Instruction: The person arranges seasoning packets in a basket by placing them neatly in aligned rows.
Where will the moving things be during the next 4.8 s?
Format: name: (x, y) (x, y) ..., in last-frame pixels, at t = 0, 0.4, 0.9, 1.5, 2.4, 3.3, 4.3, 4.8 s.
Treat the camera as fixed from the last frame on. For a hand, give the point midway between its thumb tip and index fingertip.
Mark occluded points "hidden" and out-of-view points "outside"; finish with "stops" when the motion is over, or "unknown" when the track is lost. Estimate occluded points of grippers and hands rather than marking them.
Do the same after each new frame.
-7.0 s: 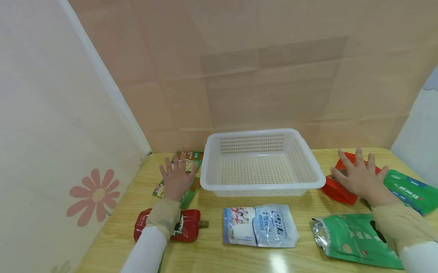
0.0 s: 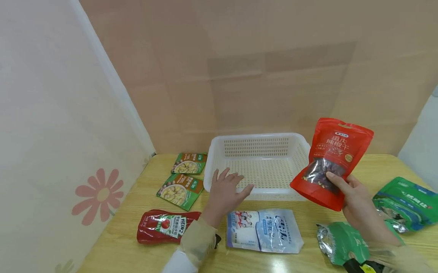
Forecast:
red dried chili pouch: hidden (307, 168) (275, 187) (276, 194) (276, 196) (285, 196) (298, 194) (311, 173)
left hand: (252, 184) (262, 187) (270, 194) (270, 200) (262, 201) (266, 203) (255, 190) (246, 198)

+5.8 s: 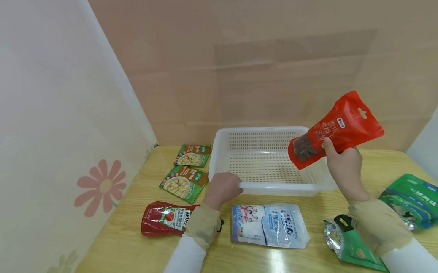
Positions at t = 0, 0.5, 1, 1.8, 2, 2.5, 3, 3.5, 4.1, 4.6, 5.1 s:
red dried chili pouch: (331, 133) (317, 142) (316, 143) (310, 145) (309, 145) (304, 145) stops
right hand: (336, 136) (325, 144) (323, 144) (315, 148) (314, 151) (309, 156) (307, 156) (308, 155) (307, 157) (307, 157) (318, 155)

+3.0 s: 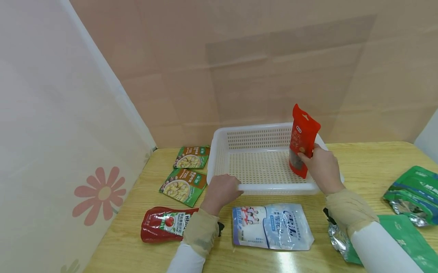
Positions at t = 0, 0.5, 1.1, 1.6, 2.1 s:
right hand: (308, 153) (309, 153) (308, 154) (308, 155) (319, 152)

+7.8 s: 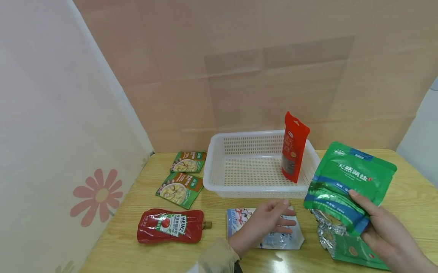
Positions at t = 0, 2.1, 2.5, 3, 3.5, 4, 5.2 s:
green and blue lake salt pouch: hidden (326, 199) (320, 196) (317, 192) (313, 188) (318, 187) (347, 167)
left hand: (296, 206) (288, 221) (284, 214) (279, 210) (275, 208) (278, 208) (238, 191)

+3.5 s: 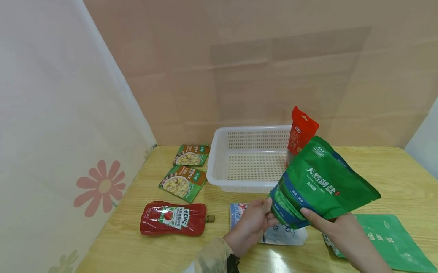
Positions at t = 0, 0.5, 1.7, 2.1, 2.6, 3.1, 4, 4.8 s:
green and blue lake salt pouch: (320, 186) (325, 184) (356, 165) (347, 154) (297, 132) (283, 141) (278, 151) (277, 150)
left hand: (280, 204) (283, 204) (241, 187) (236, 192) stops
right hand: (314, 203) (315, 203) (338, 188) (326, 173) (297, 148) (288, 152) (287, 168) (290, 167)

